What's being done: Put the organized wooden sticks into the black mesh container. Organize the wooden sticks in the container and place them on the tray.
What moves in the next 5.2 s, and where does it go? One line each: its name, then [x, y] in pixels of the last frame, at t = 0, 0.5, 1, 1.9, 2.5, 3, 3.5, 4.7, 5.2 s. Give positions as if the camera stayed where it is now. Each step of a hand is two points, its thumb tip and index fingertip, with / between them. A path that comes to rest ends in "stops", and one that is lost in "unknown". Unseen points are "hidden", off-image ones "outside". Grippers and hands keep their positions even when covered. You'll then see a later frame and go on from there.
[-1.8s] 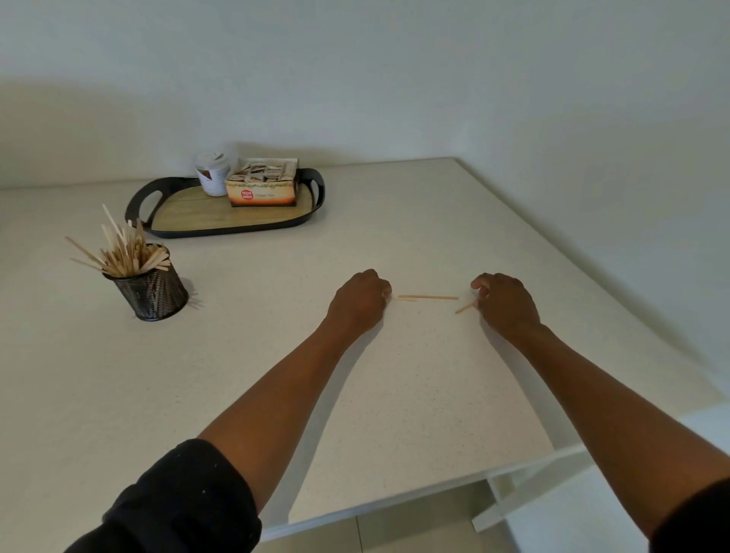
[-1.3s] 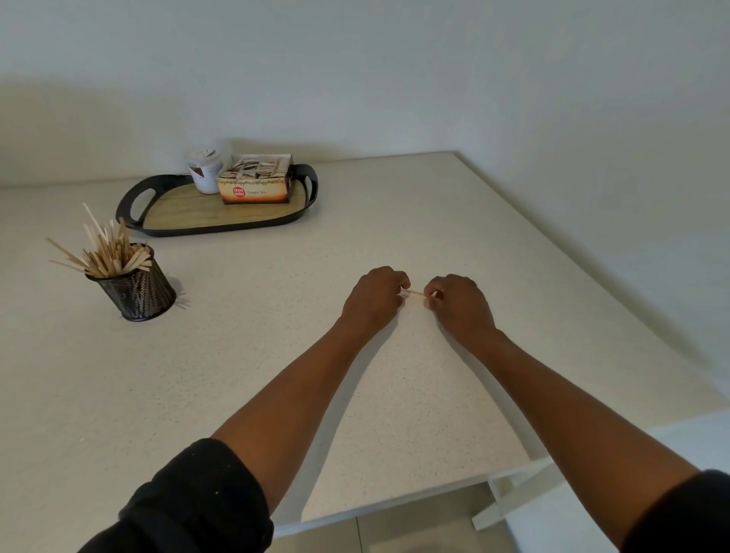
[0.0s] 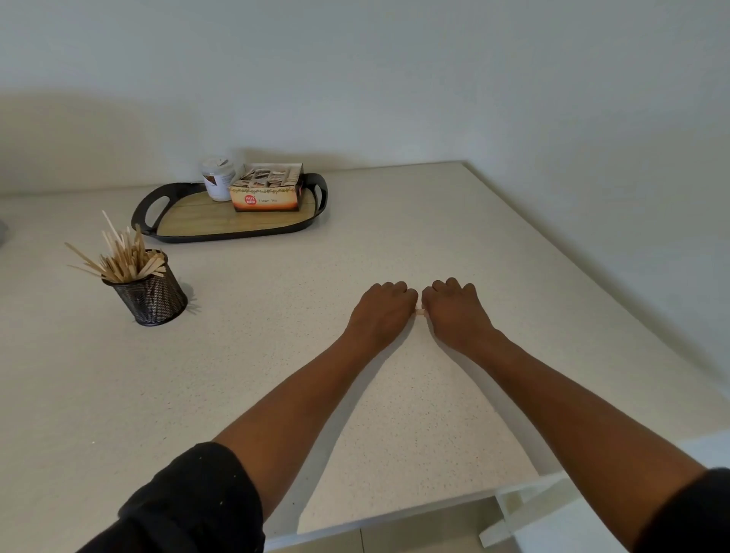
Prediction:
black mesh container: [149, 296] [149, 296] [149, 296] [149, 296] [149, 296] [128, 296] [119, 293] stops
few thin wooden sticks: [420, 310] [353, 254] [121, 202] [73, 239] hidden hidden hidden hidden hidden
left hand: [404, 300]/[400, 307] [340, 268]/[338, 276] [155, 214]/[153, 220] [14, 222]/[32, 222] [100, 289]/[71, 262] [129, 277]/[122, 243] [106, 243]/[120, 229] [85, 230]/[125, 241] [108, 299]/[109, 270]
right hand: [441, 305]/[433, 305] [371, 244]/[368, 243] [157, 184]/[162, 189] [107, 240]/[118, 240] [166, 220]/[184, 219] [115, 281]/[144, 265] [112, 254]/[126, 228] [97, 229]/[105, 223] [129, 284]/[161, 256]

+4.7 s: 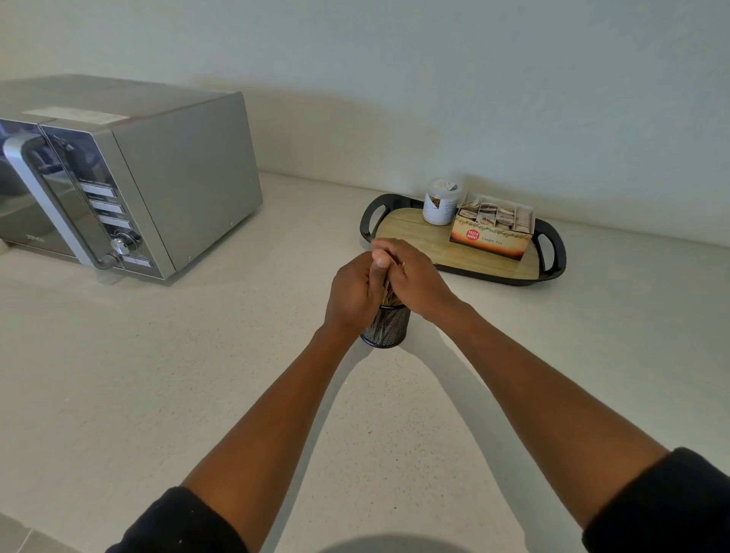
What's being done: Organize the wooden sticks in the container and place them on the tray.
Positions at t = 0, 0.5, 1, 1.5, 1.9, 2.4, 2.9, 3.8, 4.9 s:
black mesh container: [387, 323] [384, 321] [416, 312] [440, 312] [441, 322] [446, 327] [427, 339] [447, 317] [457, 334]
large bunch of wooden sticks: [388, 287] [387, 285] [417, 277] [441, 277] [431, 289] [438, 293] [413, 303] [429, 282] [451, 303]
left hand: [380, 252]/[393, 265] [354, 313]/[361, 284] [367, 316]/[373, 277] [392, 329]/[394, 283] [399, 334]/[399, 287] [409, 337]/[405, 287] [429, 357]/[415, 307] [406, 350]/[411, 305] [411, 336]/[411, 294]
right hand: [379, 249]/[377, 240] [388, 312]/[406, 283] [396, 309]/[430, 269] [411, 312]/[450, 267] [414, 325]/[451, 271] [420, 328]/[461, 275] [409, 354]/[430, 285] [420, 353]/[460, 285] [426, 348]/[479, 294]

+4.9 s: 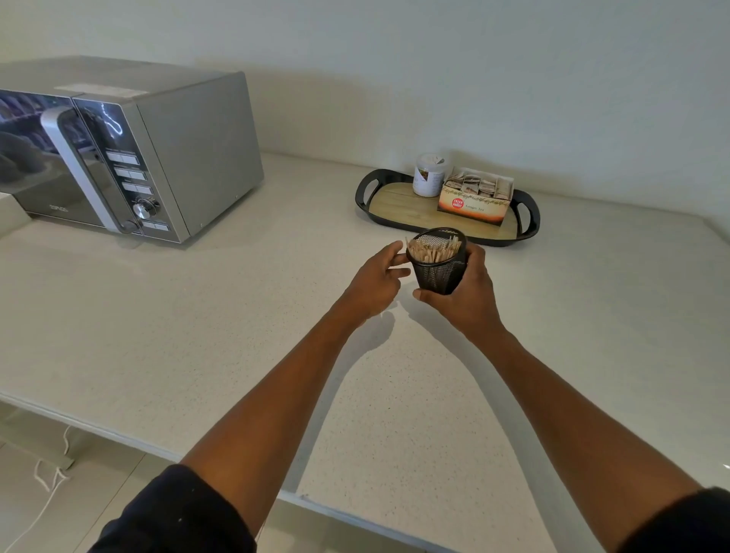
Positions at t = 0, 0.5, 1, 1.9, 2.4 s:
black mesh container: [438, 268] [419, 272] [430, 259] [402, 197] [405, 197]
large bunch of wooden sticks: [435, 249] [413, 252] [424, 243] [400, 180] [406, 181]
left hand: [402, 279]/[401, 245] [432, 287]/[416, 251] [432, 286]/[413, 246] [411, 204]/[395, 180] [402, 208]/[394, 188]
right hand: [414, 287]/[459, 241] [405, 296]/[434, 240] [406, 281]/[444, 233] [404, 201]/[418, 182] [417, 205]/[415, 185]

